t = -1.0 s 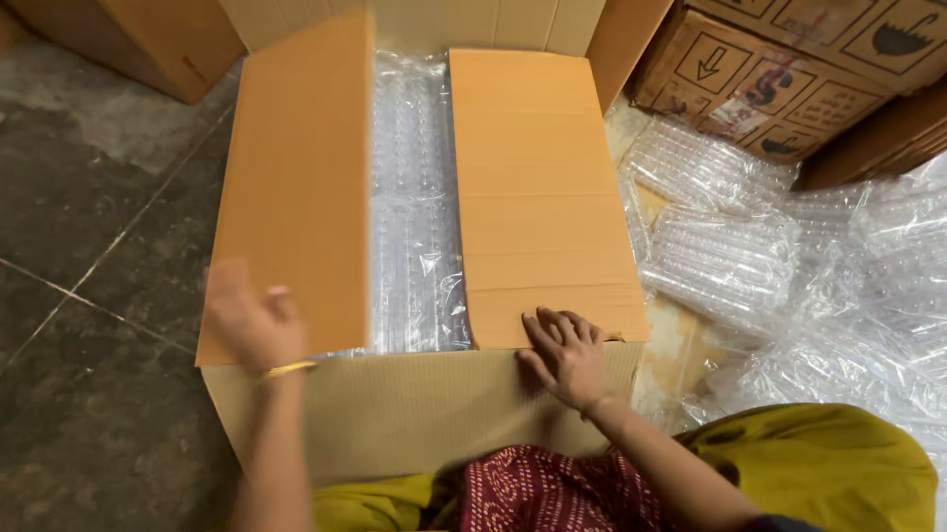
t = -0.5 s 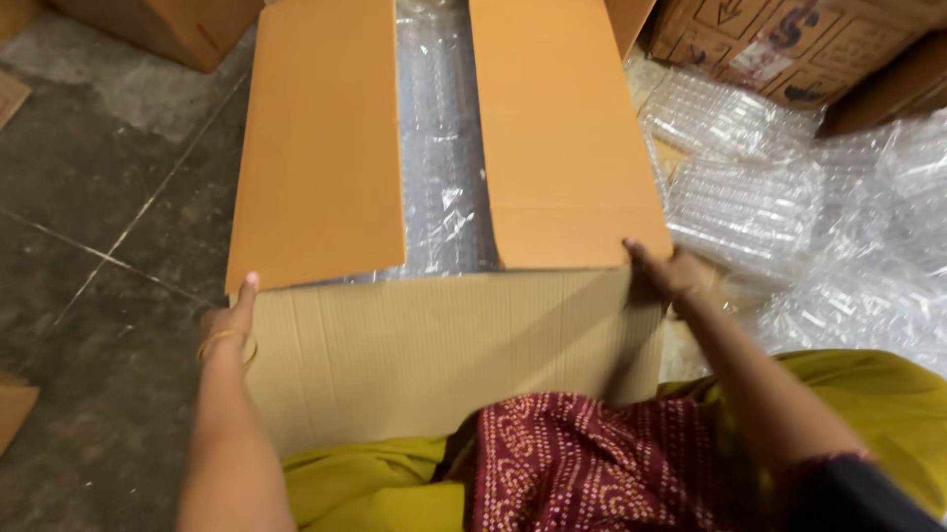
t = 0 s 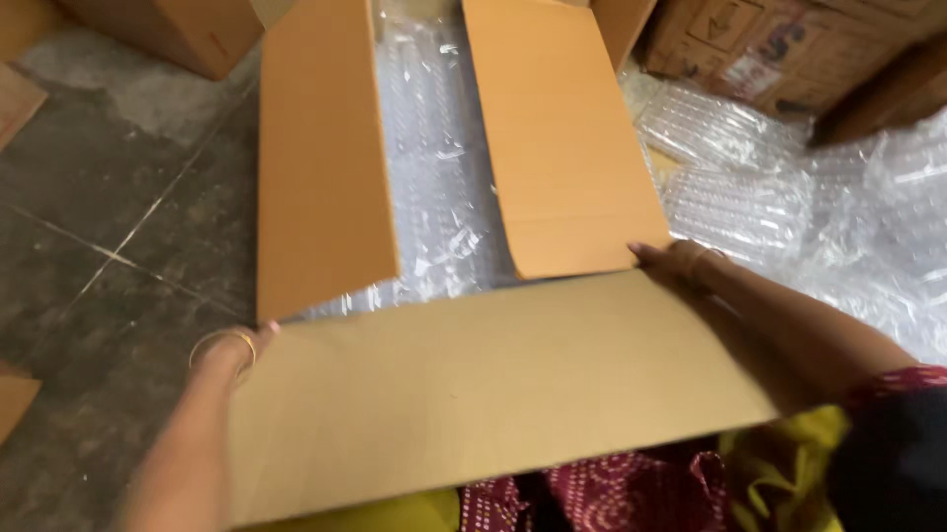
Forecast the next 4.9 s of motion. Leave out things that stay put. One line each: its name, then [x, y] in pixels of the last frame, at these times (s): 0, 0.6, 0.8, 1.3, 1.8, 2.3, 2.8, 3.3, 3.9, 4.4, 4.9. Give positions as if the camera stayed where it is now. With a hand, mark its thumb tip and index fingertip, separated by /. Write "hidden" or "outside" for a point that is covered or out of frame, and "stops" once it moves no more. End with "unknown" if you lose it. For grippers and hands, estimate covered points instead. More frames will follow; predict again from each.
large brown cardboard box: [444, 199] [460, 209] [459, 202] [453, 176] [456, 177] [440, 201] [483, 230] [499, 166] [469, 187] [483, 202] [448, 197]
red packing tape roll: hidden hidden hidden hidden hidden hidden [628, 442] [635, 422] [650, 362] [732, 226] [635, 79]
left hand: [273, 336]/[249, 335] [338, 334]/[384, 284] [368, 311]/[387, 289] [402, 198]/[396, 189] outside [401, 232]/[396, 199] [557, 377]/[561, 354] [405, 185]/[382, 143] [301, 192]/[273, 177] [279, 183]/[283, 207] [251, 194]/[248, 224]
right hand: [634, 246]/[656, 271] [602, 271]/[541, 241] [602, 253]/[561, 242] [495, 147]/[465, 98] [487, 254]/[459, 227] [576, 188]/[571, 181] outside [604, 411]/[613, 421] [634, 361]/[636, 360] [716, 230]/[722, 235] [622, 120]/[626, 116]

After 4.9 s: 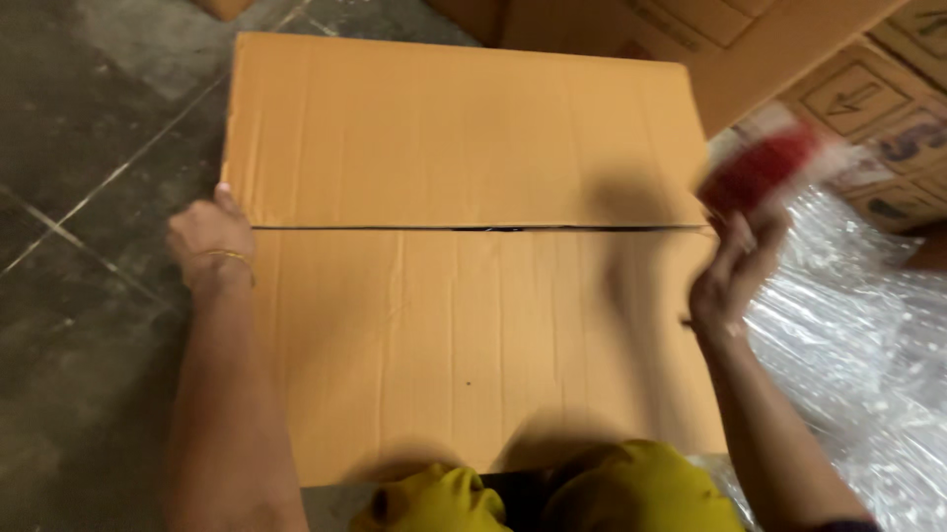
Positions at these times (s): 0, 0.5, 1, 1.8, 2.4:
large brown cardboard box: [476, 239] [519, 241] [493, 243] stops
red packing tape roll: [765, 170] [371, 172] [345, 184] [326, 196] [315, 214]
left hand: [226, 188]/[217, 223] [251, 190]/[246, 221] [251, 205]/[245, 210] [312, 219]/[318, 207] [317, 254]/[311, 214]
right hand: [735, 220]/[739, 214] [412, 161]/[403, 170] [396, 172]/[390, 187] [381, 219]/[358, 212] [362, 262]/[347, 248]

